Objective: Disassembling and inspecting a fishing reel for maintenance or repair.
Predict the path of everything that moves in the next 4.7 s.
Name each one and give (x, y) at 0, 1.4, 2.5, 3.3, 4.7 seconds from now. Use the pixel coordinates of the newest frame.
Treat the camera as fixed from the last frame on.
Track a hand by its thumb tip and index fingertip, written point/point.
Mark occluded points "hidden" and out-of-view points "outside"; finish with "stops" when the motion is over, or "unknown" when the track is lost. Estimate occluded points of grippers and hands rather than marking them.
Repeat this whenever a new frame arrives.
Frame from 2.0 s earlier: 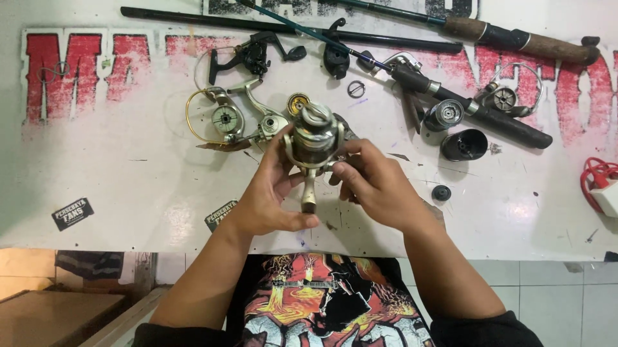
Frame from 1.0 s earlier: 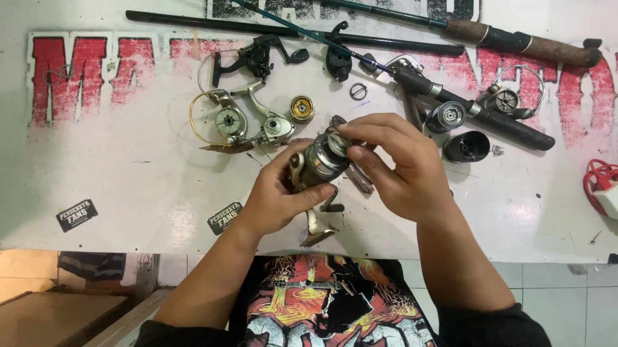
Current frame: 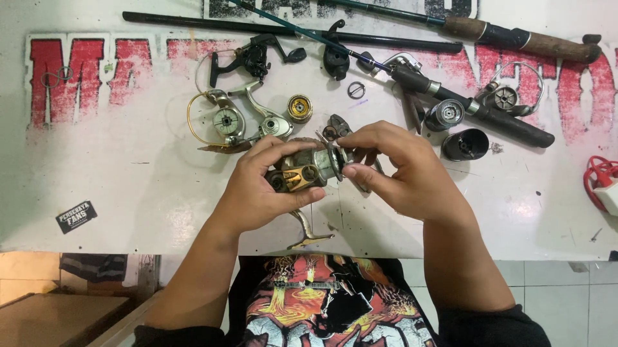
silver drag knob: (347, 159) (349, 167) (344, 170) stops
left hand: (326, 198)/(316, 144) (315, 193)/(311, 154) stops
right hand: (346, 169)/(340, 143) (346, 178)/(340, 149) (341, 179)/(334, 157) (343, 179)/(331, 160) (344, 180)/(338, 168)

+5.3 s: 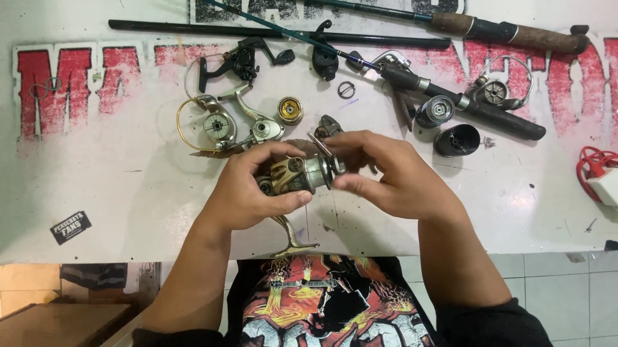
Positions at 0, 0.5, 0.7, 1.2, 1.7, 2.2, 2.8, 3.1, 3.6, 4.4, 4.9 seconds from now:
right hand: (332, 183)/(326, 144) (334, 179)/(329, 132) (337, 178)/(328, 149) (337, 178)/(326, 158) (337, 182)/(334, 158) (337, 179)/(330, 160) (336, 183)/(328, 157) (335, 184)/(330, 159) (336, 184)/(326, 167) (329, 184)/(321, 155) (335, 172)/(329, 158)

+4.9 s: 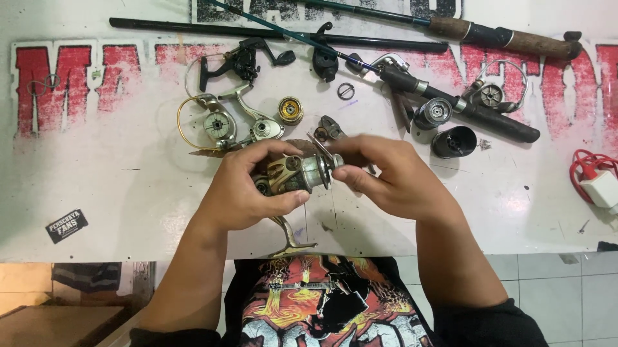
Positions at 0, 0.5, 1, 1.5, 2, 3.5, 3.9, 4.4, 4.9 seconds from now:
right hand: (336, 168)/(330, 155) (331, 180)/(326, 154) (331, 182)/(323, 160) (340, 176)/(333, 153) (336, 181)/(330, 156) (338, 187)/(331, 139) (343, 181)/(338, 174) (338, 185)/(333, 172) (340, 180)/(333, 168)

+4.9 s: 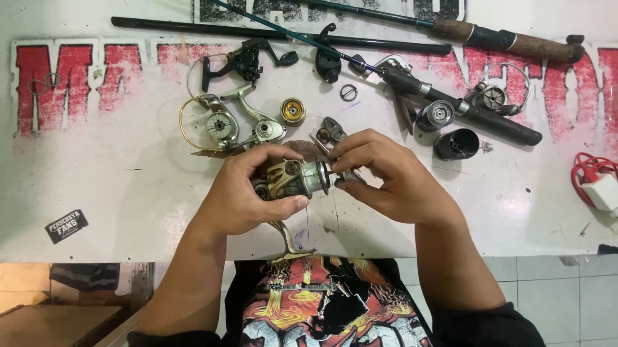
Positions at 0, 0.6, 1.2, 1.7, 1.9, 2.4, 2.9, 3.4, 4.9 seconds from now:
silver and gold spinning reel: (293, 182) (273, 175) (296, 174) (306, 170) (302, 174) (307, 173) (307, 170) (301, 169) (310, 159)
silver drag knob: (346, 173) (373, 135) (370, 135) (370, 135) (370, 135) hidden hidden hidden hidden
left hand: (301, 206)/(299, 162) (272, 176)/(277, 143) (297, 195)/(297, 145) (307, 188)/(306, 139) (308, 202)/(301, 141) (310, 204)/(305, 143) (296, 189)/(303, 139) (280, 195)/(281, 138) (290, 177)/(304, 148)
right hand: (341, 181)/(335, 169) (369, 147)/(371, 124) (309, 194)/(309, 138) (308, 190)/(317, 137) (309, 196)/(312, 145) (322, 186)/(321, 136) (319, 185)/(318, 130) (347, 173)/(352, 120) (335, 168)/(337, 142)

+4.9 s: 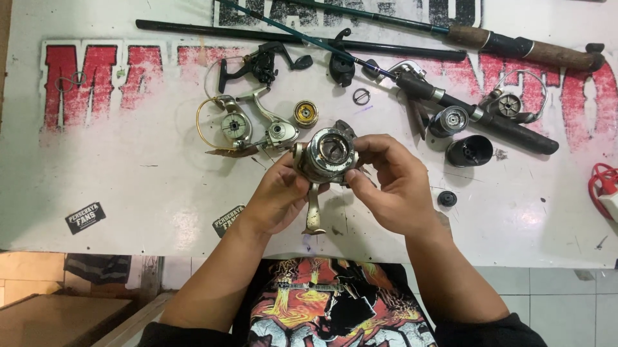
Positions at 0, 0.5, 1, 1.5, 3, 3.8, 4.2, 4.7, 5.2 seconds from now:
silver and gold spinning reel: (323, 163) (330, 159) (345, 163) (343, 172) (317, 159) (325, 161) (320, 156) (320, 159) (323, 160)
left hand: (303, 180)/(317, 152) (308, 180)/(318, 151) (328, 194)/(323, 150) (316, 196)/(323, 162) (304, 170)/(311, 144) (308, 185)/(320, 150) stops
right hand: (348, 172)/(351, 147) (356, 164)/(362, 136) (343, 183)/(358, 116) (344, 200)/(348, 134) (347, 167)/(361, 132) (325, 188)/(347, 118) (332, 187)/(338, 135) (340, 171)/(351, 132) (342, 169)/(355, 132)

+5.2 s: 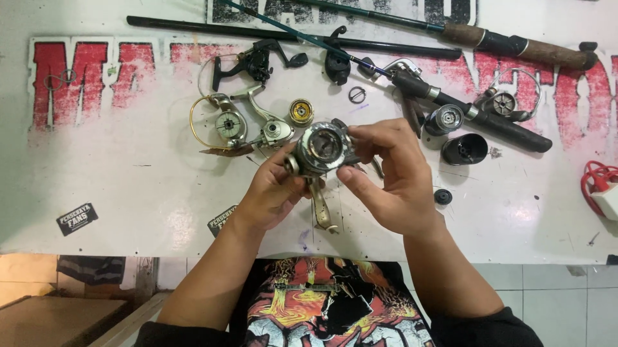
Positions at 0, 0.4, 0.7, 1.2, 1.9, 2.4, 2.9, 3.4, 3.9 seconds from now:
silver and gold spinning reel: (319, 158) (322, 158) (317, 161) (316, 171) (262, 163) (259, 159) (262, 153) (268, 158) (272, 164)
left hand: (302, 179)/(309, 144) (305, 180)/(311, 145) (319, 191)/(311, 129) (324, 193)/(320, 141) (264, 172)/(280, 184) (265, 168)/(274, 150) (254, 157)/(277, 131) (277, 169)/(277, 137) (280, 178)/(286, 155)
right hand: (338, 166)/(351, 129) (328, 171)/(343, 121) (326, 172)/(340, 126) (319, 189)/(323, 140) (379, 150)/(384, 130) (378, 149)/(380, 132) (378, 154)/(375, 137) (368, 148)/(370, 130) (379, 154)/(372, 137)

